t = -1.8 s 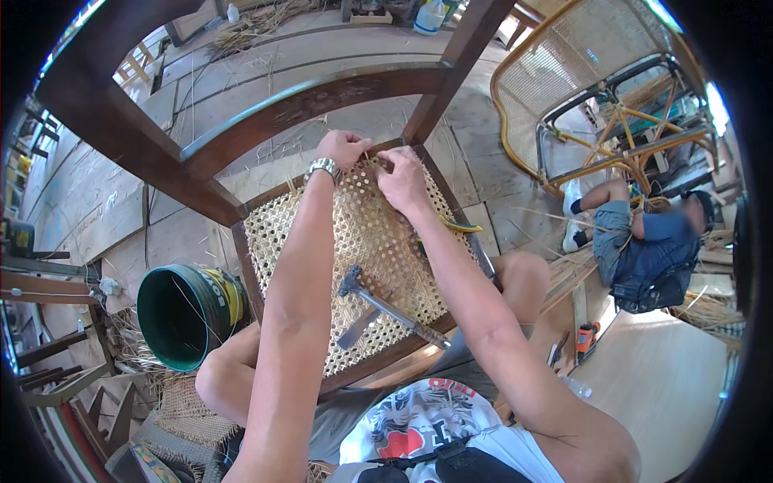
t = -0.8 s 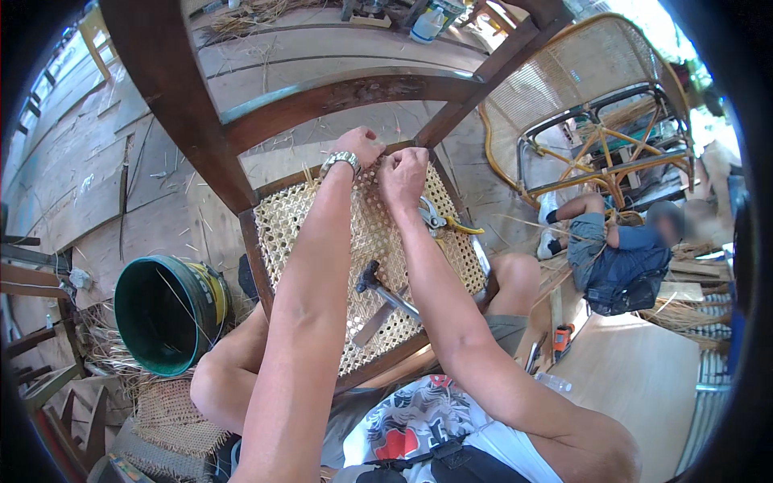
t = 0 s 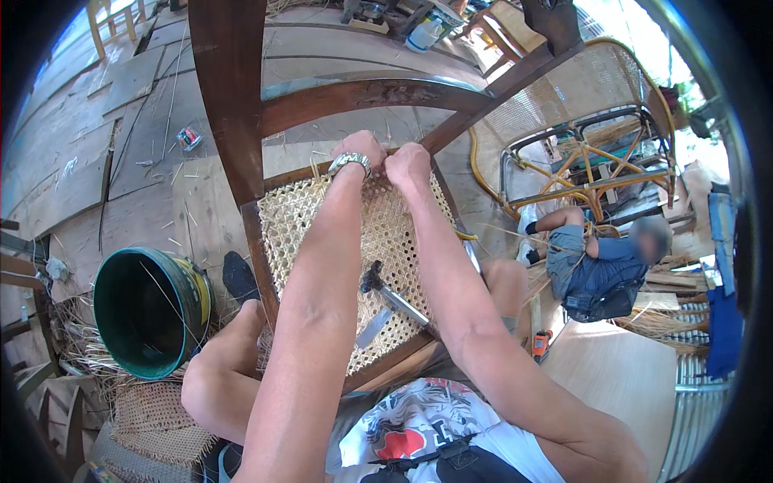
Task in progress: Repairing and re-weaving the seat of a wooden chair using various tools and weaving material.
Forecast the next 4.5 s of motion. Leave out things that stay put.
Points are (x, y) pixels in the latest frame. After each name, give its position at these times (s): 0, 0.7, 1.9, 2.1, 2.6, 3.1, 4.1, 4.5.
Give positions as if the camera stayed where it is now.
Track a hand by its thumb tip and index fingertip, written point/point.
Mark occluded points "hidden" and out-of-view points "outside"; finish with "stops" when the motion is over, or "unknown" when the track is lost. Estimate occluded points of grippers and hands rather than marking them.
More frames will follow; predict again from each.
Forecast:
left hand: (383, 149)/(370, 149) (379, 146)/(365, 149) (379, 162)/(364, 150) (378, 161)/(361, 152) (384, 162)/(372, 173) (370, 156)/(363, 177) (385, 140)/(380, 171) (385, 151)/(382, 174)
right hand: (391, 154)/(398, 160) (385, 155)/(388, 156) (435, 216)/(442, 193) (437, 236)/(443, 217) (434, 225)/(434, 211) (438, 228)/(439, 211) (385, 198)/(387, 165) (380, 196)/(386, 163)

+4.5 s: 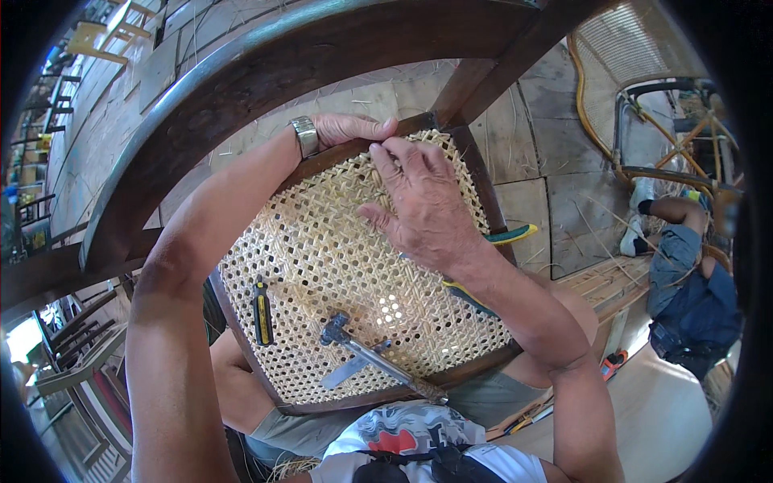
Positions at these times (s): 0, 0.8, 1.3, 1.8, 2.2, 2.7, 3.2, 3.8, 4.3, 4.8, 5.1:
black and yellow screwdriver: (262, 310) (262, 310) (262, 310) (262, 310) (262, 310) (259, 341) (533, 179) (463, 152) (467, 151) (423, 134) (364, 115)
left hand: (394, 122)/(407, 149) (395, 113)/(414, 146) (398, 122)/(407, 150) (405, 116)/(415, 145) (412, 121)/(416, 117) (417, 114)/(425, 150) (420, 108)/(427, 142) (423, 110)/(426, 154) (402, 121)/(412, 156) (396, 127)/(407, 145) (383, 131)/(390, 119)
right hand: (367, 212)/(379, 153) (380, 216)/(385, 156) (368, 221)/(381, 158) (358, 217)/(381, 150) (307, 342)/(268, 297) (264, 325)/(260, 314) (499, 184)/(515, 155) (429, 160)/(442, 142) (434, 157)/(445, 135) (390, 145)/(411, 126) (345, 139)/(363, 115)

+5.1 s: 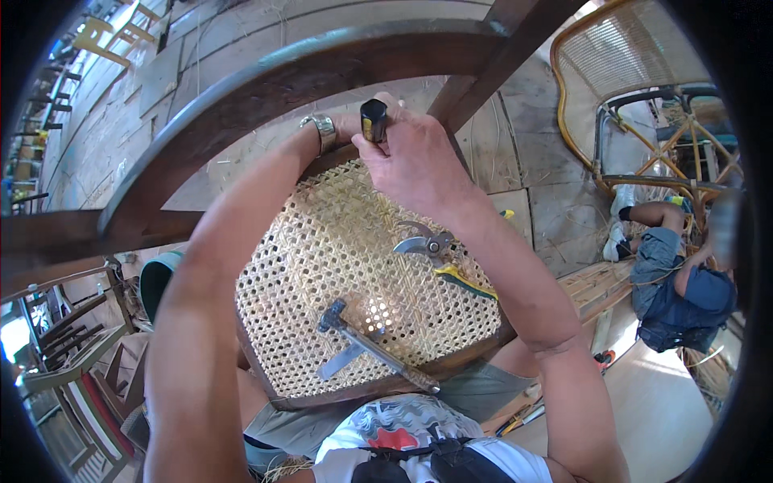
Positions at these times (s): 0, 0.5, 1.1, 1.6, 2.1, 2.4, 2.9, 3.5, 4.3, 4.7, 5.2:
metal-shafted hammer: (371, 347) (371, 347) (371, 347) (371, 347) (371, 347) (371, 347) (371, 347) (372, 332) (435, 173) (458, 267) (406, 323)
black and yellow screwdriver: (374, 123) (508, 216) (480, 168) (452, 142) (427, 132) (434, 129) (366, 127) (366, 153) stops
left hand: (384, 142)/(391, 132) (378, 148)/(369, 133) (377, 137)/(372, 134) (405, 200)/(379, 147) (407, 204)/(375, 146) (408, 207)/(381, 145) (402, 203)/(375, 148) (402, 188)/(376, 138) (402, 188)/(375, 141) (397, 199)/(365, 144) (385, 206)/(367, 150)
right hand: (358, 141)/(374, 122) (470, 209)/(482, 201) (444, 158)/(454, 157) (422, 135)/(432, 134) (395, 132)/(405, 138) (404, 128)/(412, 129) (355, 128)/(375, 119) (386, 347)/(406, 328) (452, 208)/(452, 157) (462, 303)/(471, 292) (388, 227)/(412, 158)

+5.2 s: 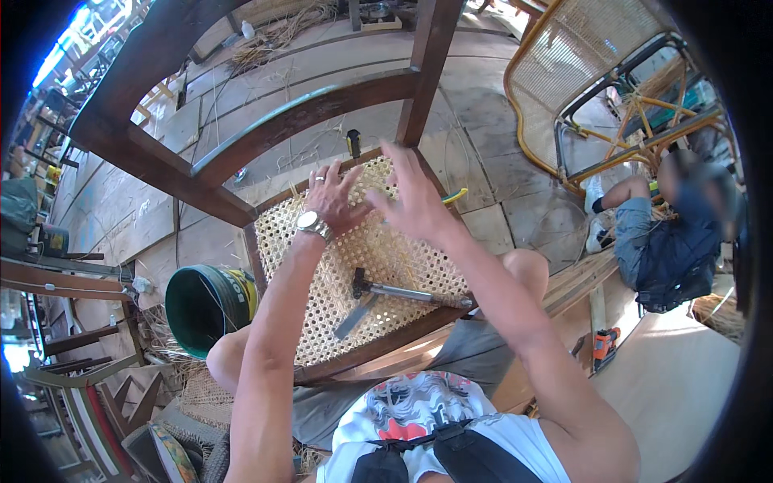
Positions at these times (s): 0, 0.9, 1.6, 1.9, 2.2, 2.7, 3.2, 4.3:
metal-shafted hammer: (403, 292) (403, 292) (403, 292) (403, 292) (403, 292) (403, 292) (425, 248) (415, 293)
black and yellow screwdriver: (354, 145) (356, 143) (400, 129) (395, 133) (393, 134) (366, 139) stops
left hand: (375, 204)/(358, 167) (383, 204)/(365, 166) (387, 204)/(367, 165) (389, 203)/(369, 165) (389, 203)/(367, 163) (382, 200)/(364, 162) (387, 197)/(367, 161) (355, 204)/(337, 174)
right hand: (375, 196)/(385, 152) (346, 145)/(361, 131) (393, 126)/(409, 129) (387, 131)/(404, 133) (383, 132)/(401, 132) (371, 203)/(395, 171) (433, 264)/(438, 254) (426, 300)/(429, 288)

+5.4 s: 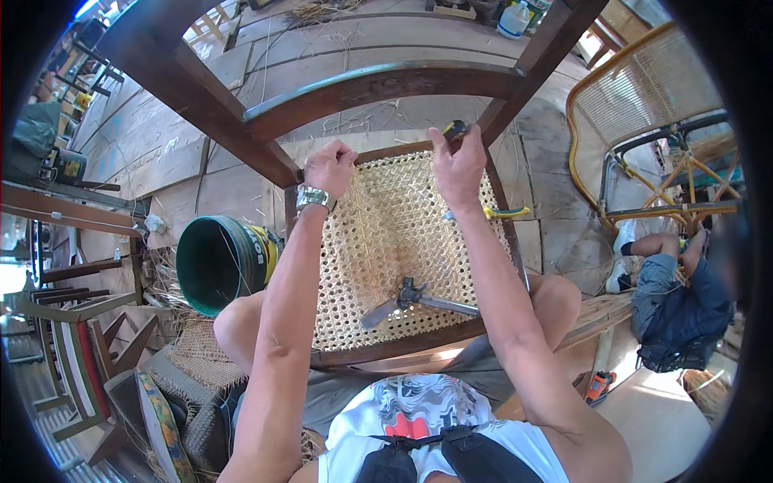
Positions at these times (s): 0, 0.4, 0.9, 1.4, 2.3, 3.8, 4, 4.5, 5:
metal-shafted hammer: (441, 303) (441, 303) (441, 303) (441, 303) (444, 290) (433, 277) stops
black and yellow screwdriver: (454, 133) (421, 134) (380, 136) (377, 130) (358, 130) (359, 133) (359, 133) (366, 132) (372, 133)
right hand: (434, 126)/(458, 130) (413, 130)/(436, 105) (371, 140)/(388, 120) (364, 137)/(378, 114) (450, 295)/(456, 284) (433, 284)/(437, 262) (394, 205)/(401, 158) (347, 143)/(353, 127) (349, 148)/(362, 131)

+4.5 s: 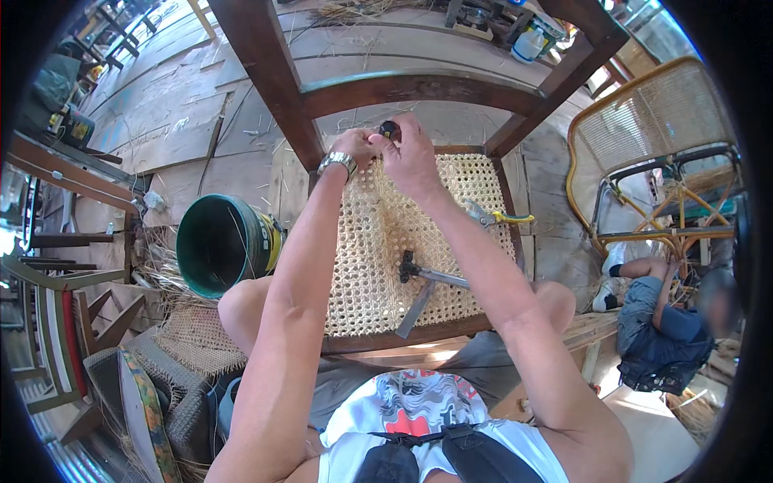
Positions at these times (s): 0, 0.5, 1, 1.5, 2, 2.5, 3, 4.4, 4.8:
metal-shafted hammer: (437, 275) (437, 275) (437, 275) (437, 275) (447, 259) (437, 142) (440, 229) (423, 257) (423, 257)
black and yellow screwdriver: (389, 132) (395, 133) (410, 126) (383, 136) (381, 140) (381, 140) (381, 140) (380, 143) (374, 140)
right hand: (376, 137)/(383, 123) (379, 142)/(393, 127) (393, 124)/(413, 121) (367, 149)/(387, 136) (454, 271)/(460, 258) (444, 179)/(450, 139) (451, 239)/(455, 228) (369, 150)/(380, 134) (356, 149)/(382, 134)

